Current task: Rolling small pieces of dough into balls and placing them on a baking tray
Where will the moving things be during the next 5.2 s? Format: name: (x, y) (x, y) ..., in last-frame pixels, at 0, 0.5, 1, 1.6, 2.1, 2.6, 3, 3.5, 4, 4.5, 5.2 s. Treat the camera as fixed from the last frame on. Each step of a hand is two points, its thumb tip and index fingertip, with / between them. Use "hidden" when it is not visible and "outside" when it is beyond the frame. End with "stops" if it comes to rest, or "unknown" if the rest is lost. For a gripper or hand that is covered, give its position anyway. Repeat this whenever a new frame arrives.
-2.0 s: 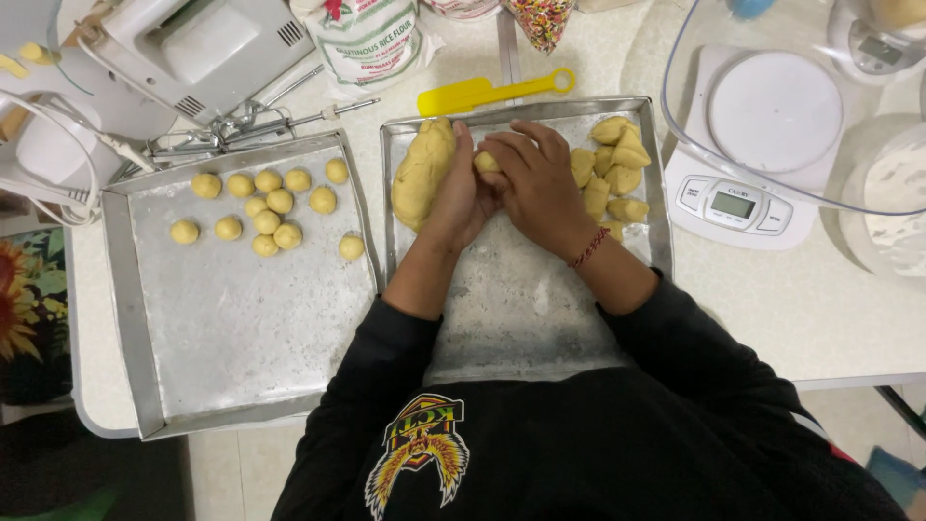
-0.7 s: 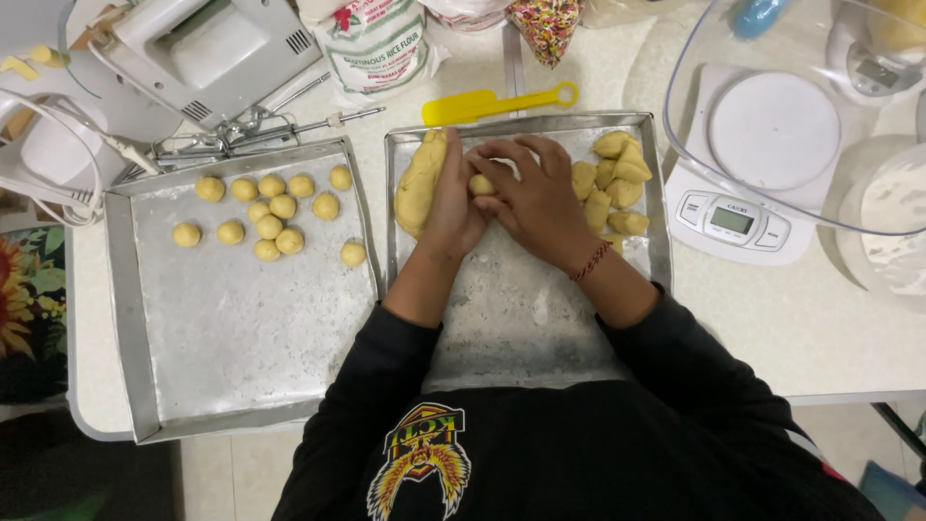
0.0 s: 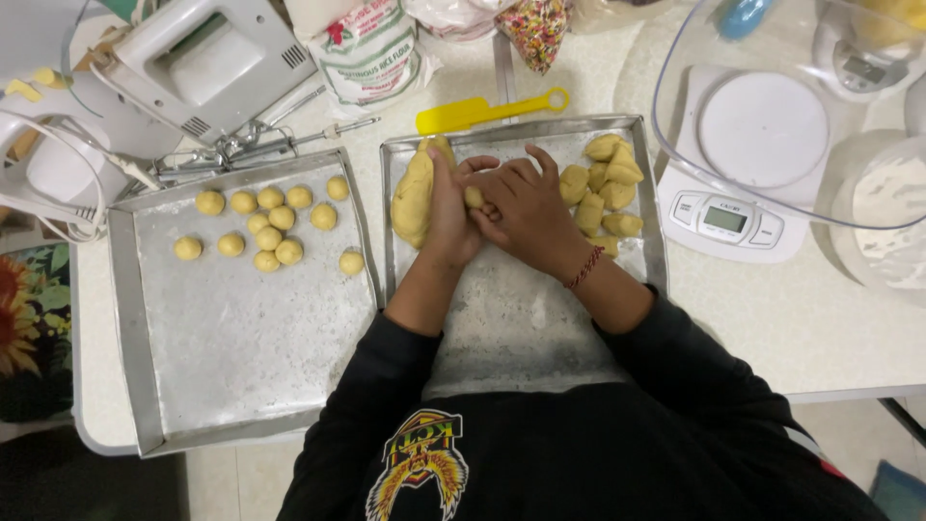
left hand: (425, 147)/(496, 162) (437, 158)/(496, 172) (440, 147)/(494, 165) (446, 142)/(504, 163) (446, 153)/(500, 169) (441, 147)/(494, 163) (449, 147)/(501, 165) (452, 155)/(498, 169) (449, 145)/(502, 165) (450, 155)/(501, 170) (448, 155)/(500, 169)
right hand: (471, 207)/(466, 177) (471, 210)/(462, 195) (469, 221)/(458, 186) (468, 206)/(475, 176) (468, 209)/(472, 202) (461, 228)/(465, 194) (468, 210)/(476, 191) (470, 209)/(469, 190) (463, 211)/(472, 183) (471, 214)/(473, 193) (468, 214)/(469, 196)

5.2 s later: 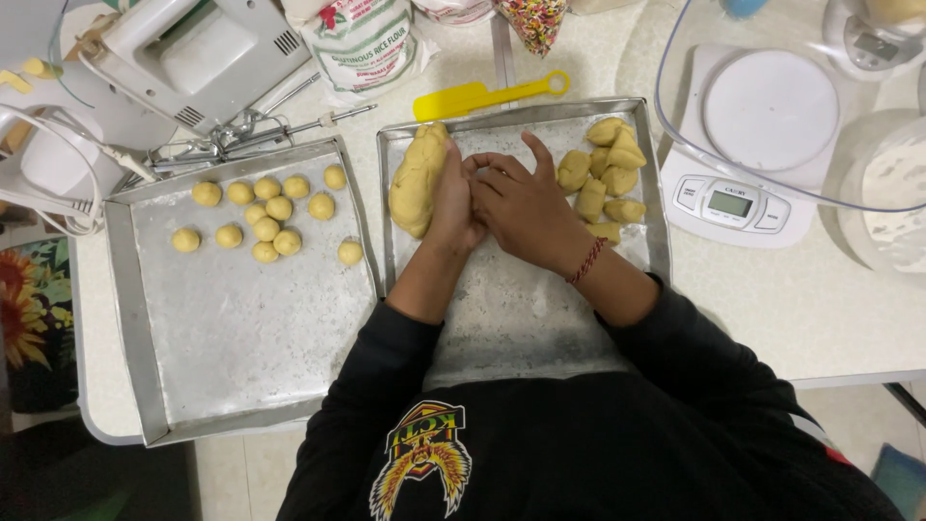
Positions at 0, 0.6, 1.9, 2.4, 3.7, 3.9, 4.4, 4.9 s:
small yellow dough ball: hidden hidden (487, 172) (484, 178) hidden hidden (472, 189) (475, 193)
left hand: (447, 143)/(500, 157) (443, 136)/(498, 153) (456, 130)/(508, 152) (451, 130)/(508, 168) (473, 131)/(493, 157) (477, 132)/(507, 148) (435, 125)/(506, 137) (434, 128)/(503, 136)
right hand: (467, 203)/(469, 185) (471, 198)/(462, 173) (479, 181)/(485, 152) (471, 192)/(480, 159) (476, 206)/(481, 181) (476, 203)/(482, 185) (468, 200)/(461, 173) (467, 201)/(467, 178)

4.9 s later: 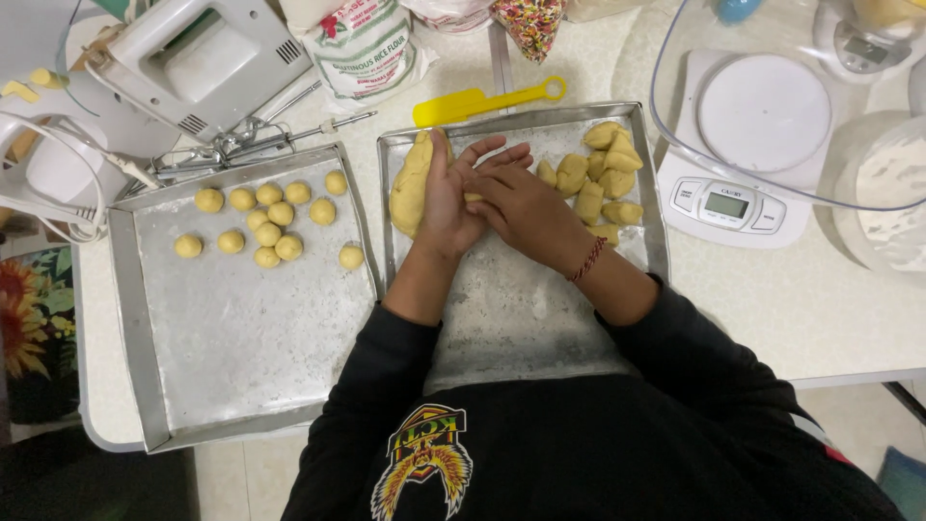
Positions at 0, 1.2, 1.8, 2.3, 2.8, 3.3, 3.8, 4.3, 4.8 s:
small yellow dough ball: (473, 197) (498, 216) (491, 215) hidden hidden hidden (443, 192) (284, 270) (309, 280)
yellow dough chunk: (547, 174) (547, 174) (547, 174) (547, 174) (547, 174) (547, 174) (547, 174) (548, 172) (536, 220)
small yellow dough piece: (605, 233) (605, 233) (605, 233) (605, 233) (605, 233) (605, 233) (605, 233) (605, 233) (588, 222)
left hand: (431, 133)/(500, 141) (405, 141)/(498, 104) (405, 155)/(476, 104) (390, 153)/(458, 103) (407, 147)/(476, 109) (460, 151)/(521, 130) (451, 195)/(454, 163) (303, 267)/(280, 267) (452, 218)/(465, 202)
right hand: (465, 204)/(464, 181) (484, 215)/(488, 123) (487, 200)/(496, 122) (472, 198)/(482, 131) (459, 229)/(461, 154) (483, 180)/(472, 124) (552, 163)/(542, 147) (548, 183)/(536, 152) (527, 232)/(546, 200)

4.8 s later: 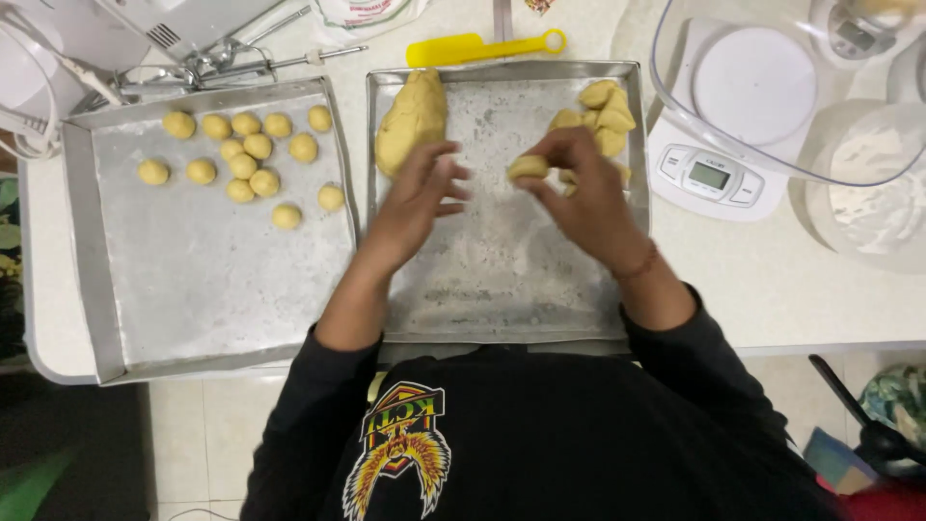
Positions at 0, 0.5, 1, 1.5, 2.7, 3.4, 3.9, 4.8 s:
yellow dough chunk: (527, 168) (472, 176) (484, 140) (484, 130) (467, 120) (485, 114) (482, 122) (432, 92)
small yellow dough piece: (569, 180) (553, 163) (536, 143) hidden (505, 102) (496, 100) (488, 99) (488, 99)
left hand: (442, 157)/(455, 146) (463, 120)/(476, 159) (473, 112)/(496, 120) (467, 92)/(490, 120) (465, 83)/(468, 101) (481, 103)/(478, 54) (504, 105)/(494, 127) (416, 78)/(438, 116)
right hand: (517, 180)/(539, 148) (572, 200)/(592, 182) (541, 145)/(537, 130) (490, 125)/(478, 105) (511, 114)/(510, 86) (498, 105)/(504, 133) (504, 106)/(499, 131) (503, 104)/(506, 101)

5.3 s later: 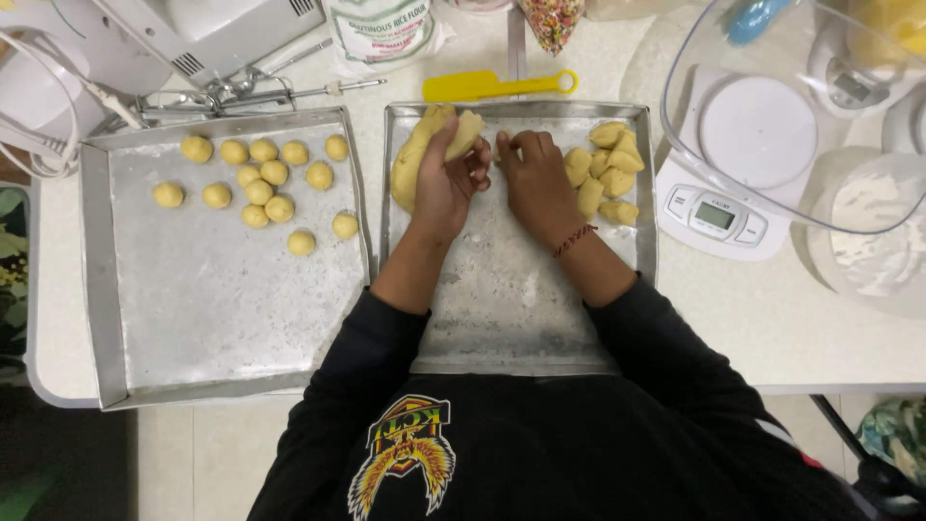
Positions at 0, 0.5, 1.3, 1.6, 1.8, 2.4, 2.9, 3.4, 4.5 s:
yellow dough chunk: (463, 135) (508, 143) (502, 154) (518, 149) (513, 149) (481, 186) (481, 186) hidden hidden
left hand: (451, 120)/(478, 147) (519, 150)/(525, 148) (492, 143)/(503, 123) (513, 142)/(527, 149) (504, 138)/(520, 160) (483, 118)/(497, 158) (469, 121)/(493, 162) (458, 118)/(485, 152) (472, 115)/(519, 142)
right hand: (508, 161)/(500, 137) (536, 132)/(520, 112) (493, 172)/(501, 126) (519, 147)/(541, 120) (516, 148)/(517, 121) (473, 185)/(479, 166) (480, 185)/(481, 170) (462, 197)/(471, 195) (548, 141)/(550, 194)

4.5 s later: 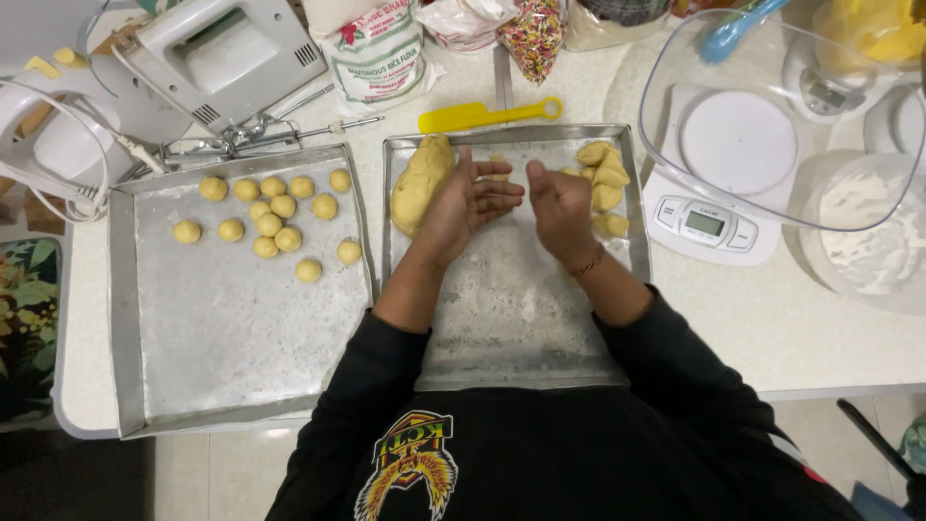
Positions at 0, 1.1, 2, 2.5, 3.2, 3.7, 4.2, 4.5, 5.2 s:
left hand: (462, 146)/(509, 168) (424, 162)/(488, 162) (435, 158)/(478, 180) (454, 148)/(490, 168) (477, 153)/(530, 181) (432, 153)/(467, 189) (432, 135)/(520, 152) (449, 153)/(517, 165) (432, 159)/(474, 180)
right hand: (534, 165)/(540, 214) (504, 175)/(505, 169) (447, 228)/(444, 189) (473, 212)/(466, 179) (533, 165)/(542, 211) (445, 246)/(444, 185) (459, 220)/(460, 175) (519, 165)/(525, 192) (447, 242)/(445, 195)

